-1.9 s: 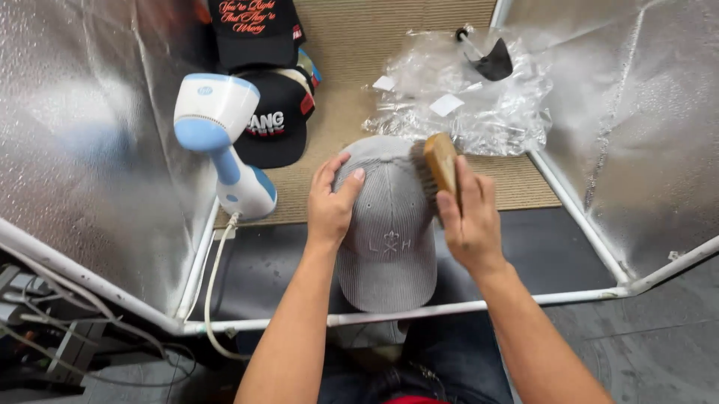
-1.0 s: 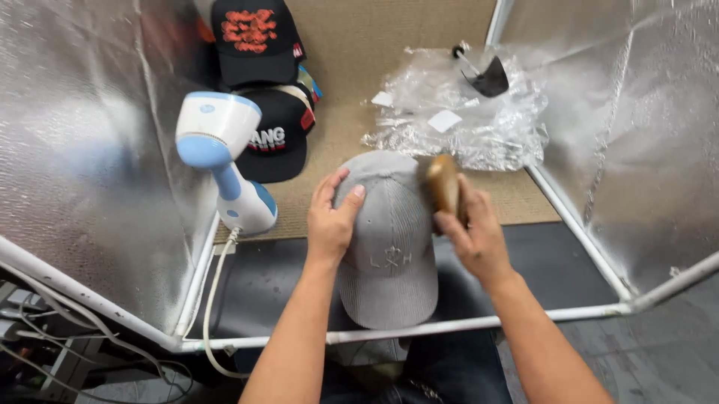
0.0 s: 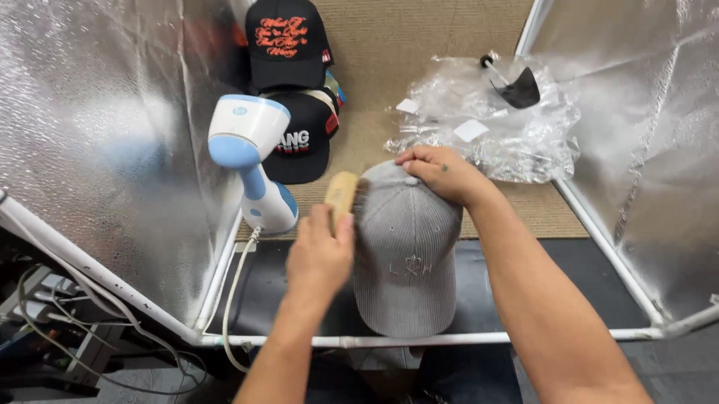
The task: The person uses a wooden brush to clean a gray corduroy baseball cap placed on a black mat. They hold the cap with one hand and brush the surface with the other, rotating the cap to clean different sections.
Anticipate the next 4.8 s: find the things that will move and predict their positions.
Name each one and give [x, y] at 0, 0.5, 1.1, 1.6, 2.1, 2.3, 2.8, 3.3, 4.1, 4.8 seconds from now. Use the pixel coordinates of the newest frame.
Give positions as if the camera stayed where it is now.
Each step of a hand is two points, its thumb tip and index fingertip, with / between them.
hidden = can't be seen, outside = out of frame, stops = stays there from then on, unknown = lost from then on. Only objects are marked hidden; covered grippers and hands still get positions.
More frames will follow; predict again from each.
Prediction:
wooden bristle brush: [342, 201] [333, 195] [391, 256] [401, 193] [344, 180] [398, 162] [414, 153] [428, 152] [359, 160] [389, 137]
left hand: [344, 218]/[328, 210] [340, 209]/[321, 202] [385, 290]/[377, 252] [400, 223]/[388, 196] [349, 193]/[335, 180] [398, 182]/[391, 160] [414, 164]/[408, 152] [422, 161]/[415, 147] [358, 161]/[350, 166] [388, 142]/[374, 139]
right hand: [403, 164]/[396, 163] [404, 163]/[400, 157] [403, 160]/[396, 158] [405, 159]/[395, 159] [433, 139]/[437, 154] [400, 217]/[431, 187] stops

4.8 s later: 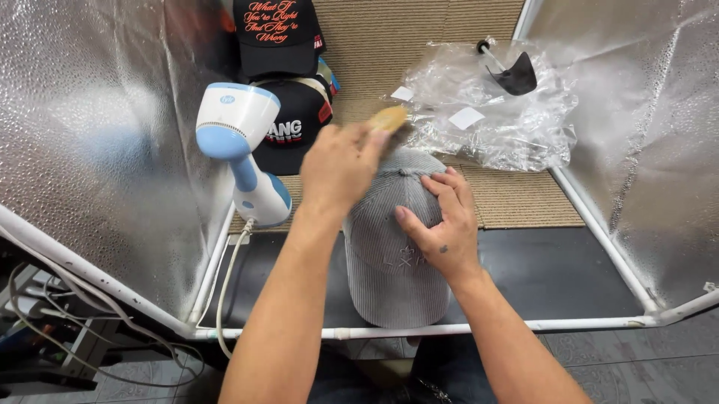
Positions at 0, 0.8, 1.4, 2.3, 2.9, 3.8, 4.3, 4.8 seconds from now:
wooden bristle brush: [382, 127] [338, 170] [330, 220] [321, 174] [349, 153] [333, 180] [333, 193] [378, 155]
left hand: [381, 132]/[366, 130] [335, 194]/[328, 181] [326, 227]/[326, 226] [324, 182]/[309, 172] [352, 170]/[334, 160] [326, 187]/[324, 181] [328, 204]/[324, 194] [380, 167]/[365, 158]
right hand: [394, 210]/[424, 180] [398, 213]/[427, 182] [397, 212]/[426, 183] [398, 220]/[424, 182] [401, 221]/[424, 163] stops

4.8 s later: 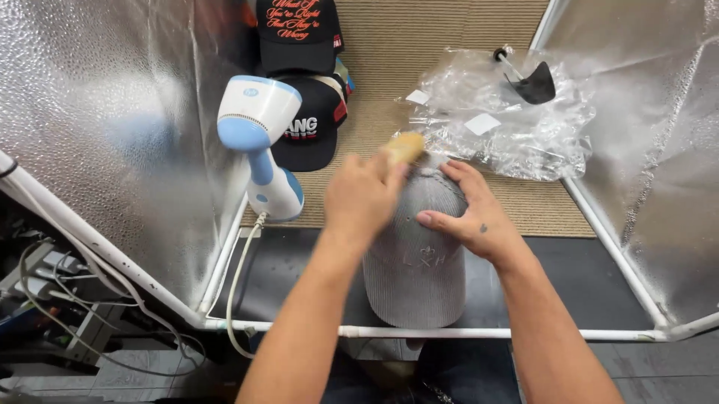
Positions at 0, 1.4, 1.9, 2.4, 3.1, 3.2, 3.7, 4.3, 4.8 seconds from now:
wooden bristle brush: [399, 154] [348, 200] [410, 218] [423, 141] [416, 135] [415, 134] [409, 128] [430, 137] [469, 162]
left hand: [401, 166]/[385, 157] [349, 213]/[347, 216] [403, 241]/[404, 207] [461, 235]/[449, 200] [457, 238]/[451, 204] [457, 239]/[451, 204] [459, 238]/[450, 203] [435, 209]/[418, 177] [392, 192]/[387, 168]
right hand: [418, 218]/[442, 166] [416, 218]/[445, 172] [410, 252]/[403, 212] [429, 138]/[428, 140] [436, 162]/[436, 164] [440, 161]/[447, 163] [417, 135]/[418, 125] [443, 135]/[440, 134] [484, 167]/[473, 151]

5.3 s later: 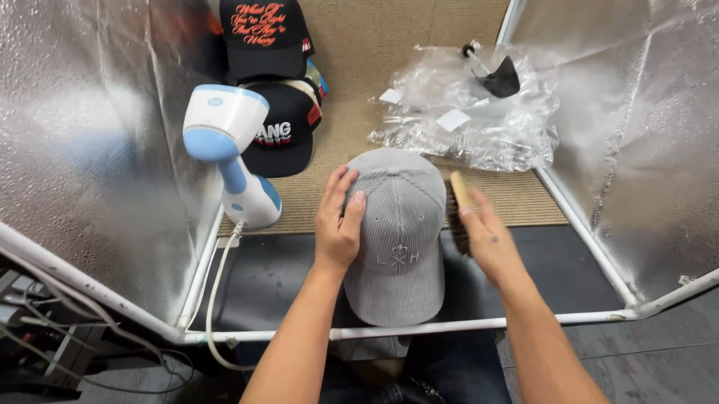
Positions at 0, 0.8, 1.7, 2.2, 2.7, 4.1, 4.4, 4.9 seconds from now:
wooden bristle brush: [460, 210] [466, 168] [335, 314] [434, 280] [440, 267] [342, 298] [341, 296] [333, 258]
left hand: [360, 195]/[356, 171] [362, 192]/[358, 171] [382, 171]/[388, 159] stops
right hand: [460, 206]/[465, 189] [463, 185]/[478, 161] [341, 338]/[355, 323] [438, 302]/[438, 259] [441, 287]/[439, 252] [354, 317]/[346, 286] [356, 319]/[350, 294] [347, 279]/[345, 258]

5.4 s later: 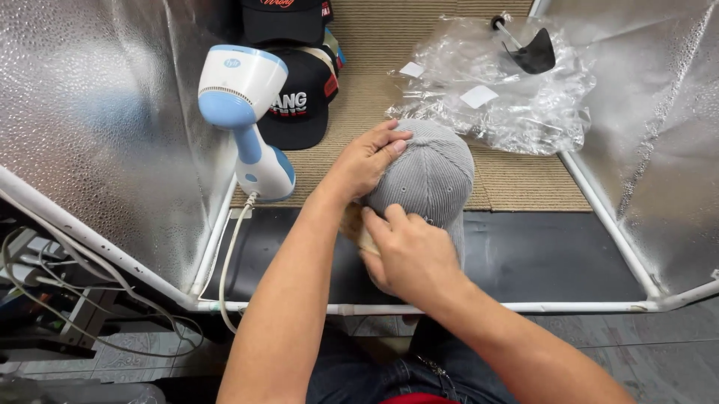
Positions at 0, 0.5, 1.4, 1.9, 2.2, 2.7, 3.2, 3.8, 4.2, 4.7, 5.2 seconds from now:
wooden bristle brush: [358, 229] [505, 234] [437, 262] [457, 225] [421, 250] [416, 207] [492, 166] [483, 153] [479, 177] [466, 148] [460, 139]
left hand: [401, 146]/[411, 136] [404, 142]/[411, 132] [400, 145]/[407, 136] [402, 146]/[411, 135] [402, 144]/[410, 134] [403, 146]/[411, 136] [397, 145]/[398, 136] [404, 155]/[395, 143] [397, 157]/[390, 144] [401, 169]/[391, 148] [397, 170]/[388, 147]
right hand: [366, 254]/[367, 210] [504, 255]/[511, 218] [448, 270]/[441, 241] [466, 233]/[463, 203] [436, 263]/[426, 229] [422, 232]/[422, 187] [497, 161]/[508, 154] [487, 149]/[485, 142] [482, 166]/[475, 173] [464, 150]/[472, 130] [463, 136]/[465, 141]

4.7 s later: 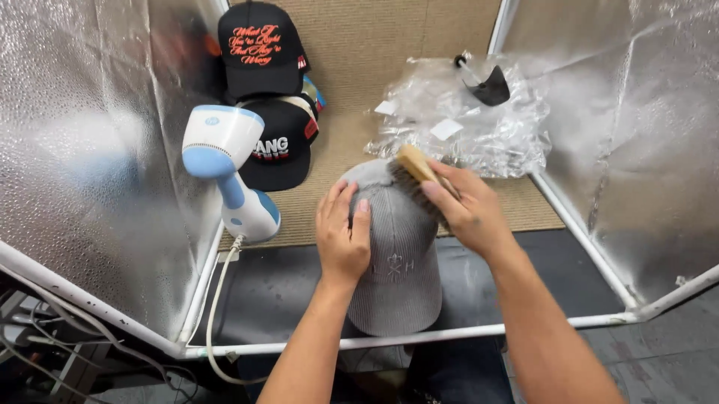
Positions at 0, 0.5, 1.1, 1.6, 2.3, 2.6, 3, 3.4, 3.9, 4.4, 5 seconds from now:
wooden bristle brush: [422, 180] [423, 170] [443, 194] [407, 162] [448, 209] [399, 175] [458, 217] [419, 189] [443, 181] [405, 148] [450, 176]
right hand: [420, 182]/[427, 163] [424, 167]/[429, 172] [404, 178]/[412, 186] [405, 153]/[410, 159] [412, 186]/[424, 196] [407, 180]/[405, 163] [472, 209]/[461, 214] [421, 202]/[428, 177] [447, 176]/[451, 172] [406, 144]/[413, 141] [463, 170]/[461, 156]

